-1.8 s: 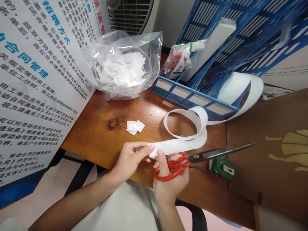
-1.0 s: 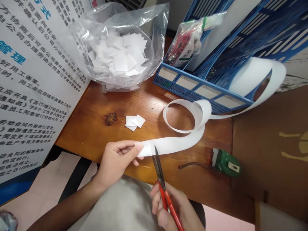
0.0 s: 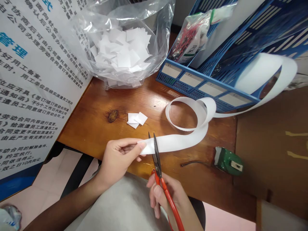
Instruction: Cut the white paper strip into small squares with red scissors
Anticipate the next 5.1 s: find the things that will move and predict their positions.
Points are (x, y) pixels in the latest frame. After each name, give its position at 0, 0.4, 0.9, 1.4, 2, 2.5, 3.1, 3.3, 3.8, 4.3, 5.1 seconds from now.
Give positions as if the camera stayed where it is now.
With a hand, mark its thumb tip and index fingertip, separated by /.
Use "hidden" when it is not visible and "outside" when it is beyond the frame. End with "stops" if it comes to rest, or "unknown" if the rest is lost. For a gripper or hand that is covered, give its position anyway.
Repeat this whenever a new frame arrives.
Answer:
red-handled scissors: (158, 172) (158, 172) (156, 169) (167, 159) (174, 162) (210, 168) (211, 176) (215, 174) (207, 166) (212, 170) (194, 182)
long curled white strip: (204, 122) (204, 122) (205, 121) (211, 117) (211, 117) (211, 117) (220, 112) (215, 112) (218, 126) (217, 126) (209, 123)
white template square: (147, 146) (147, 146) (144, 144) (135, 116) (138, 110) (168, 148) (166, 156) (165, 156) (163, 151) (162, 157) (147, 143)
left hand: (146, 143)/(149, 144) (146, 143)/(148, 146) (146, 140)/(147, 145) (134, 112)/(135, 115) (135, 108)/(136, 109) (167, 148)/(168, 149) (165, 152)/(158, 155) (167, 151)/(161, 153) (167, 150)/(166, 147) (172, 155)/(170, 156) (152, 141)/(149, 148)
right hand: (151, 181)/(148, 190) (150, 181)/(149, 192) (145, 177)/(150, 190) (157, 167)/(156, 175) (169, 174)/(160, 179) (188, 164)/(189, 172) (175, 157)/(181, 171) (174, 158)/(181, 170) (166, 155)/(177, 165) (170, 155)/(181, 167) (172, 199)/(179, 184)

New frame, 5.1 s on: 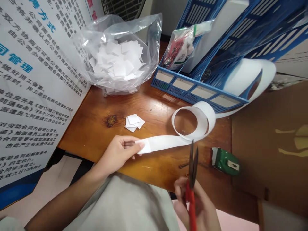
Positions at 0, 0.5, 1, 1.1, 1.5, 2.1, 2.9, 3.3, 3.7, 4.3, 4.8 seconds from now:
red-handled scissors: (192, 183) (163, 182) (161, 178) (161, 178) (161, 178) (159, 179) (170, 163) (178, 163) (184, 163) (191, 156) (195, 162)
long curled white strip: (202, 125) (199, 126) (200, 125) (200, 125) (200, 125) (200, 125) (206, 123) (206, 123) (206, 123) (204, 122) (212, 125)
white template square: (144, 146) (147, 154) (148, 154) (147, 154) (147, 154) (145, 154) (133, 125) (133, 117) (160, 137) (158, 166) (162, 156)
small white square: hidden hidden hidden hidden hidden hidden (136, 128) (133, 120) stops
left hand: (148, 144)/(146, 151) (150, 151)/(149, 157) (150, 150)/(151, 152) (149, 150)/(151, 152) (149, 151)/(151, 152) (148, 151)/(148, 157) (135, 125)/(135, 126) (133, 114)/(135, 114) (163, 137)/(163, 139) (157, 165)/(160, 167) (169, 155)/(166, 156)
right hand: (171, 201)/(177, 186) (162, 207)/(154, 194) (162, 203)/(153, 190) (161, 203)/(154, 190) (160, 203)/(150, 191) (153, 190)/(152, 200) (159, 169)/(161, 181) (168, 169)/(164, 177) (175, 168)/(166, 173) (172, 150)/(171, 163) (173, 156)/(170, 166)

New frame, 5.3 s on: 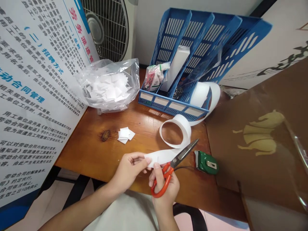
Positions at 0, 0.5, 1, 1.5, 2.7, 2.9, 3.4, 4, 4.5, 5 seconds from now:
red-handled scissors: (174, 164) (169, 168) (167, 163) (171, 163) (156, 187) (155, 187) stops
long curled white strip: (185, 132) (186, 130) (185, 131) (185, 132) (182, 134) (181, 133) stops
white template square: (152, 160) (151, 161) (149, 160) (147, 160) (140, 163) stops
left hand: (154, 158)/(153, 164) (154, 161)/(153, 162) (150, 157)/(150, 163) (152, 159)/(151, 164) (142, 160)/(143, 169) (142, 161)/(142, 169) (143, 160)/(140, 171) (143, 160)/(141, 169) stops
right hand: (156, 162)/(157, 171) (151, 165)/(154, 173) (152, 163)/(155, 170) (154, 159)/(156, 173) (153, 201)/(148, 201) (151, 200)/(146, 199) (150, 200)/(147, 199) (149, 191)/(145, 203) (148, 192)/(146, 203) (151, 199)/(145, 202)

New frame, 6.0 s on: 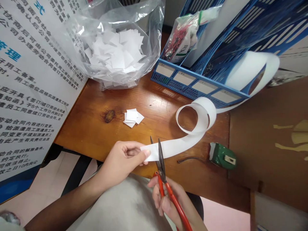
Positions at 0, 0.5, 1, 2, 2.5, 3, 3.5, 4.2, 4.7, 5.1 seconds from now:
red-handled scissors: (162, 176) (162, 177) (163, 177) (163, 177) (161, 176) (161, 176) (164, 169) (175, 156) (181, 159) (191, 158)
white template square: (150, 153) (150, 154) (150, 153) (150, 153) (149, 152) (147, 152) (144, 144) (130, 110) (154, 127) (164, 154)
small white square: hidden hidden hidden hidden hidden hidden (146, 145) (133, 115) (131, 113) (129, 110)
left hand: (153, 150)/(151, 159) (152, 151)/(152, 159) (152, 150)/(153, 156) (153, 151)/(155, 154) (152, 151)/(151, 156) (150, 149)/(150, 159) (148, 142)/(146, 145) (132, 110)/(132, 111) (156, 123)/(155, 125) (164, 151)/(166, 154)
right hand: (160, 191)/(150, 188) (160, 190)/(150, 188) (159, 194)/(149, 189) (158, 188)/(150, 189) (157, 188)/(150, 192) (152, 186)/(153, 197) (152, 176)/(156, 190) (169, 164)/(160, 171) (177, 174)/(162, 172) (178, 159)/(164, 160)

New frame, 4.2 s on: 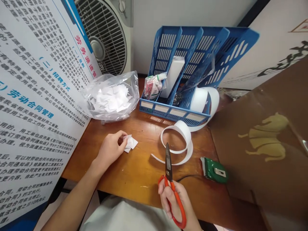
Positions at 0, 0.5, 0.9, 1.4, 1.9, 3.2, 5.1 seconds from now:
red-handled scissors: (169, 176) (173, 178) (182, 176) (182, 167) (192, 173) (186, 165) (162, 192)
long curled white strip: (187, 135) (187, 135) (187, 135) (181, 128) (188, 135) (188, 129) (171, 138)
white template square: (127, 139) (145, 150) (155, 173) (152, 181) (157, 167) (156, 165) (144, 164)
left hand: (128, 138)/(129, 139) (145, 147)/(145, 148) (155, 170)/(156, 172) (151, 178)/(151, 180) (160, 165)/(155, 168) (156, 163)/(159, 162) (145, 161)/(147, 163)
right hand: (163, 184)/(160, 195) (170, 192)/(162, 195) (170, 178)/(163, 182) (163, 163)/(166, 174) (168, 166)/(167, 178) (158, 168)/(164, 173) (160, 213)/(155, 204)

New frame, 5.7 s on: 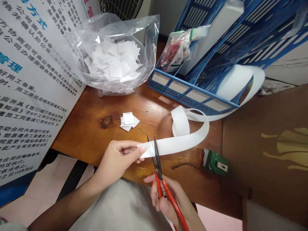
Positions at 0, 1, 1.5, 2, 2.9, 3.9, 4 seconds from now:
red-handled scissors: (159, 174) (159, 173) (158, 174) (159, 174) (156, 171) (163, 166) (163, 174)
long curled white strip: (183, 124) (183, 123) (183, 124) (182, 124) (190, 114) stops
white template square: (146, 150) (146, 150) (146, 151) (146, 151) (144, 149) (129, 115) (131, 113)
small white square: hidden hidden hidden hidden (146, 149) (129, 119) (129, 119)
left hand: (147, 148)/(149, 149) (147, 149)/(150, 151) (148, 149)/(148, 155) (148, 149)/(147, 157) (147, 146)/(147, 151) (125, 113)/(127, 113) (128, 114)/(130, 113)
right hand: (157, 196)/(148, 182) (157, 184)/(149, 182) (155, 183)/(148, 186) (154, 185)/(147, 191) (149, 179)/(150, 192) (158, 177)/(153, 184) (162, 188)/(153, 187)

